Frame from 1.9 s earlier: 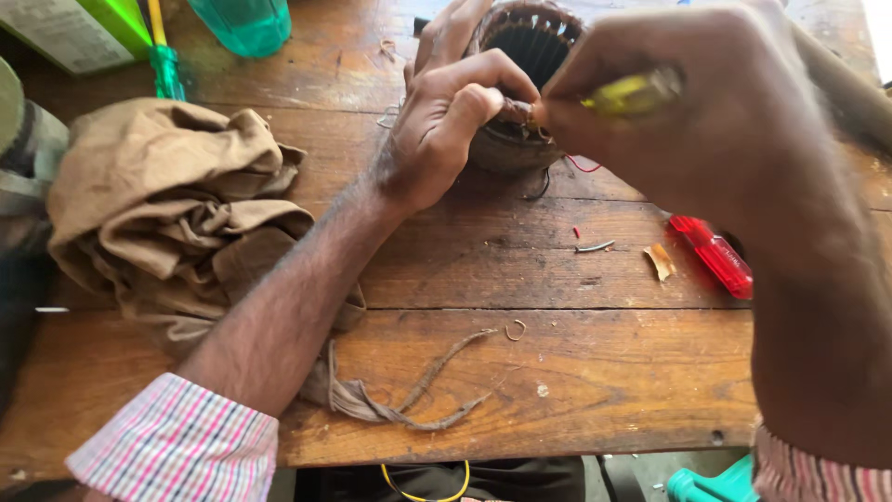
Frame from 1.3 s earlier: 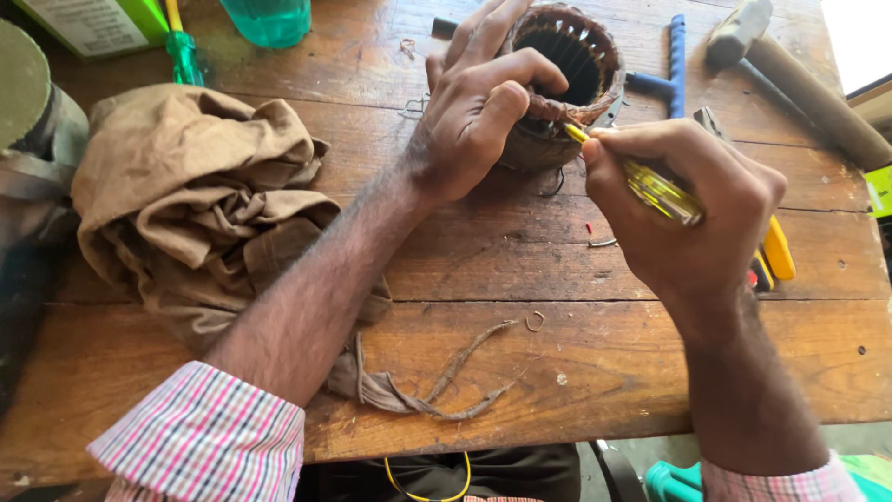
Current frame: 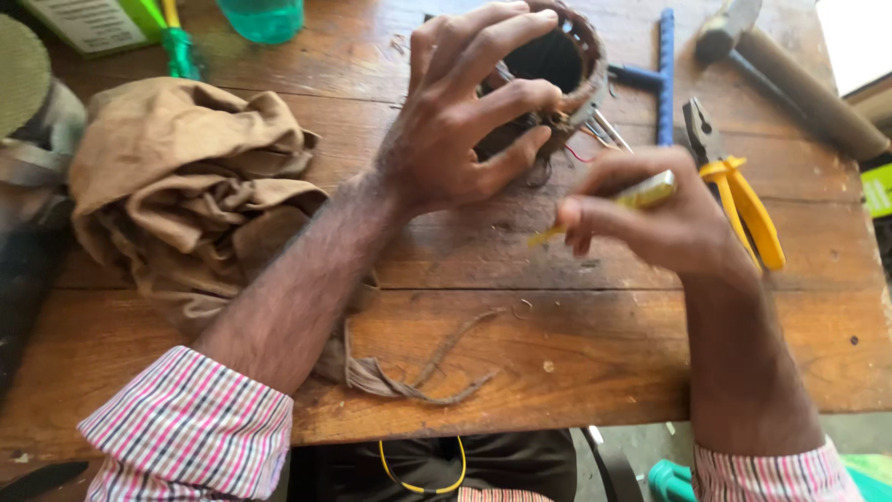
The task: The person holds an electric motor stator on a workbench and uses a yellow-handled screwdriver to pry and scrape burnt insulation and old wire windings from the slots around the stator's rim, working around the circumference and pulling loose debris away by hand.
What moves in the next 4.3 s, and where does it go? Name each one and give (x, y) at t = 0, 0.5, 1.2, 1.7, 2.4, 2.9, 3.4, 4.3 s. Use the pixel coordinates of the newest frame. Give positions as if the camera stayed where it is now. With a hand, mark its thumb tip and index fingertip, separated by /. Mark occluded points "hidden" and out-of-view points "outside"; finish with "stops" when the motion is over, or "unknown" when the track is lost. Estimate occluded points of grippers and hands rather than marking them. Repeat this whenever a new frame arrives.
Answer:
yellow-handled screwdriver: (620, 201) (651, 171) (668, 215) (593, 202) (679, 204) (595, 191) (602, 179) (586, 159)
electric motor stator: (546, 77) (565, 95) (565, 95) (565, 95) (565, 95) (559, 78) (555, 78) (557, 69)
left hand: (536, 123)/(548, 95) (510, 78)/(492, 90) (507, 89)/(491, 110) (509, 86)/(497, 113) (513, 122)/(491, 125) (502, 122)/(503, 74) (499, 120)/(514, 81) (488, 94)/(515, 72)
right hand: (566, 211)/(563, 211) (648, 125)/(631, 149) (612, 164)/(624, 108) (552, 169)/(571, 100) (700, 169)/(659, 164) (566, 172)/(584, 151) (580, 148)/(584, 154) (598, 150)/(575, 122)

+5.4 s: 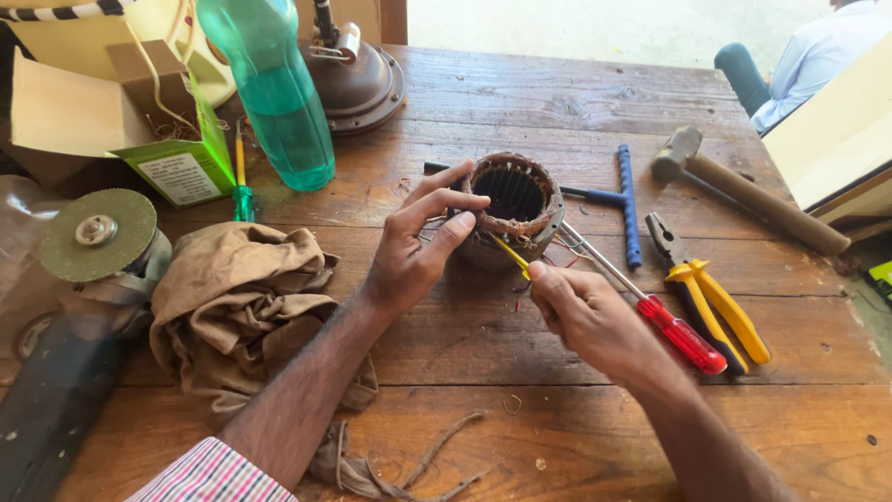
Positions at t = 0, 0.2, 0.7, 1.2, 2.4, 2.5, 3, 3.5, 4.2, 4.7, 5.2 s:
yellow-handled screwdriver: (525, 266) (525, 268) (614, 224) (540, 238) (533, 276) (535, 271) (523, 244) (523, 269) (475, 403) (632, 206) (588, 237)
electric motor stator: (510, 209) (511, 207) (507, 210) (516, 213) (505, 210) (505, 209) (505, 208) (508, 208) (501, 213) (481, 199) (481, 205)
left hand: (466, 220)/(482, 205) (467, 215)/(483, 203) (456, 206)/(480, 199) (496, 252)/(504, 222) (457, 220)/(454, 172) (462, 233)/(463, 181) (447, 225)/(466, 195) (491, 204)/(496, 200) (466, 258)/(482, 209) (517, 248)/(507, 218) (502, 263)/(500, 262)
right hand: (539, 266)/(552, 315) (540, 261)/(551, 308) (617, 235)/(606, 291) (556, 253)/(544, 293) (522, 277)/(526, 278) (522, 274)/(528, 281) (525, 252)/(537, 285) (507, 275)/(518, 273) (487, 420)/(484, 411) (629, 208)/(634, 199) (576, 227)/(579, 227)

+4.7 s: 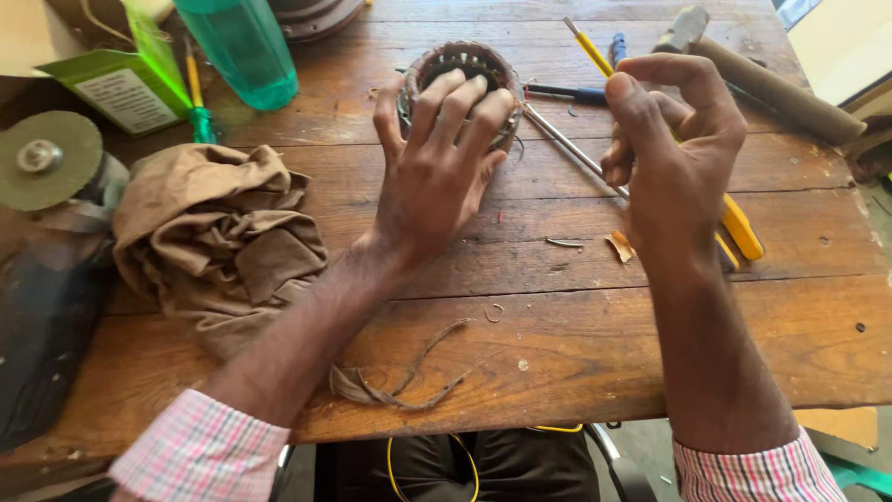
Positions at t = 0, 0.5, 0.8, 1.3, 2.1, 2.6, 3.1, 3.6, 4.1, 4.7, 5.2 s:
yellow-handled screwdriver: (620, 84) (573, 126) (582, 146) (647, 140) (572, 159) (559, 144) (473, 221) (632, 161) (570, 171) (561, 97) (577, 194)
electric motor stator: (460, 100) (459, 105) (465, 125) (477, 136) (468, 143) (474, 156) (492, 141) (464, 102) (462, 101) (464, 122) (475, 118)
left hand: (503, 154)/(489, 119) (485, 169)/(483, 168) (492, 186)/(475, 164) (491, 160)/(476, 159) (495, 177)/(461, 121) (491, 175)/(482, 127) (489, 163)/(486, 114) (493, 174)/(493, 155) (481, 182)/(486, 166) (445, 155)/(449, 132) (463, 172)/(470, 135)
right hand: (616, 85)/(624, 76) (559, 115)/(564, 117) (560, 135)/(562, 135) (586, 136)/(598, 125) (548, 133)/(528, 135) (528, 122)/(517, 149) (459, 192)/(448, 179) (616, 123)/(598, 141) (541, 144)/(545, 148) (526, 83)/(517, 111) (526, 158)/(520, 172)

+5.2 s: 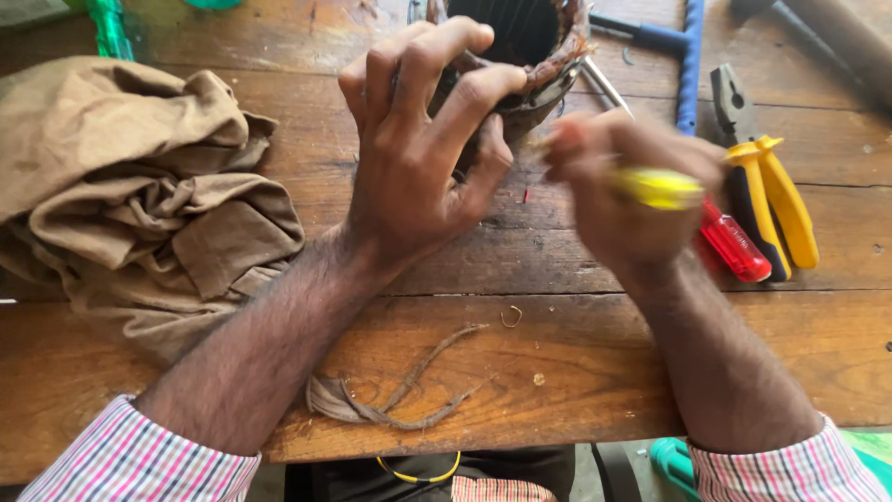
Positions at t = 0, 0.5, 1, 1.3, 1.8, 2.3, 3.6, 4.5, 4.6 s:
yellow-handled screwdriver: (641, 184) (621, 175) (667, 80) (674, 91) (662, 104) (671, 65) (669, 133) (662, 133) (625, 177)
left hand: (486, 132)/(505, 83) (535, 124)/(515, 51) (510, 127)/(515, 49) (486, 120)/(513, 44) (485, 97)/(518, 46) (478, 100)/(517, 40) (493, 114)/(514, 67) (486, 106)/(505, 53) (487, 108)/(508, 49)
right hand: (582, 127)/(564, 141) (586, 124)/(588, 130) (615, 28)/(594, 66) (617, 36)/(588, 92) (612, 61)/(574, 92) (616, 38)/(591, 80) (634, 88)/(597, 118) (631, 75)/(583, 109) (609, 100)/(581, 122)

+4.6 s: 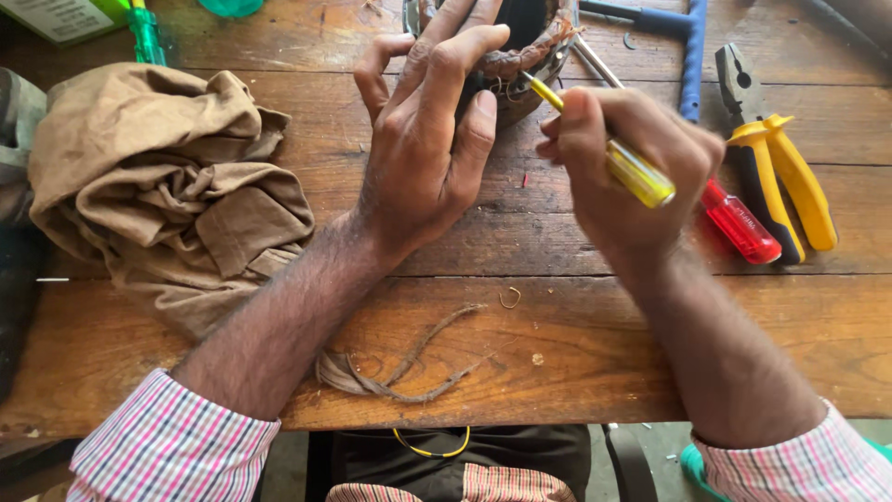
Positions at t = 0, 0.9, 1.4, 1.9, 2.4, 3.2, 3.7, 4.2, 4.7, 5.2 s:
yellow-handled screwdriver: (613, 153) (628, 136) (607, 98) (599, 108) (658, 102) (679, 109) (639, 127) (631, 126) (603, 125) (622, 136)
electric motor stator: (502, 49) (502, 52) (495, 34) (494, 31) (496, 30) (493, 25) (488, 24) (493, 24) (496, 15) (493, 28)
left hand: (480, 93)/(495, 35) (477, 92)/(488, 46) (475, 94)/(490, 35) (473, 98)/(478, 29) (485, 100)/(491, 44) (517, 60)/(519, 45) (499, 35)/(496, 41) (488, 30)/(469, 27) (523, 65)/(505, 64) (484, 36)/outside
right hand: (590, 77)/(571, 103) (600, 74)/(574, 98) (604, 58)/(563, 94) (605, 70)/(571, 96) (634, 54)/(595, 80) (660, 49)/(601, 73) (620, 63)/(585, 101) (618, 60)/(590, 94) (568, 84)/(545, 106) (594, 99)/(564, 120)

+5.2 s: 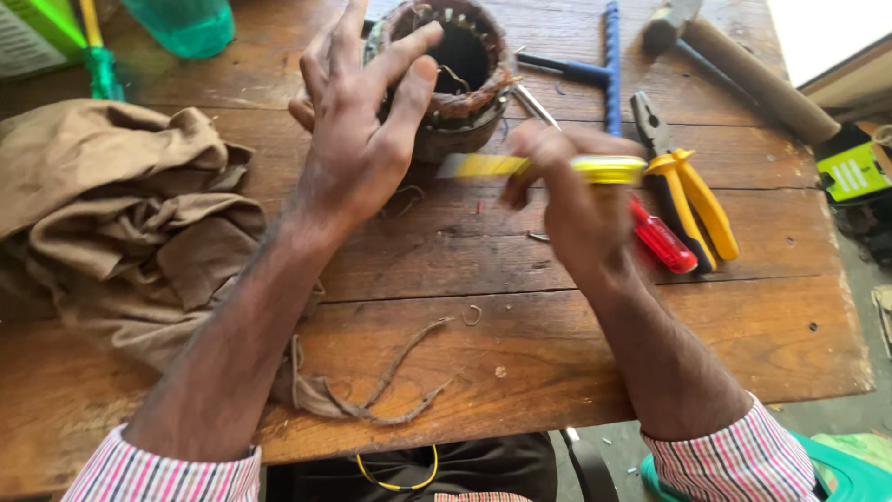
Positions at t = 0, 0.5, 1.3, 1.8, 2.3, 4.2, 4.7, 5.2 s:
yellow-handled screwdriver: (557, 167) (552, 162) (517, 343) (559, 164) (535, 186) (487, 104) (552, 146) (570, 175)
electric motor stator: (443, 77) (449, 85) (451, 91) (453, 91) (454, 104) (434, 123) (447, 91) (451, 92)
left hand: (436, 84)/(439, 50) (454, 95)/(441, 76) (443, 93)/(434, 62) (466, 135)/(448, 73) (465, 138)/(449, 82) (480, 162)/(462, 103) (481, 203)/(448, 60) (458, 169)/(445, 57)
right hand: (532, 137)/(509, 155) (518, 120)/(515, 138) (500, 390)/(496, 394) (523, 130)/(522, 134) (500, 153)/(506, 149) (510, 64)/(502, 106) (496, 117)/(490, 141) (537, 130)/(521, 150)

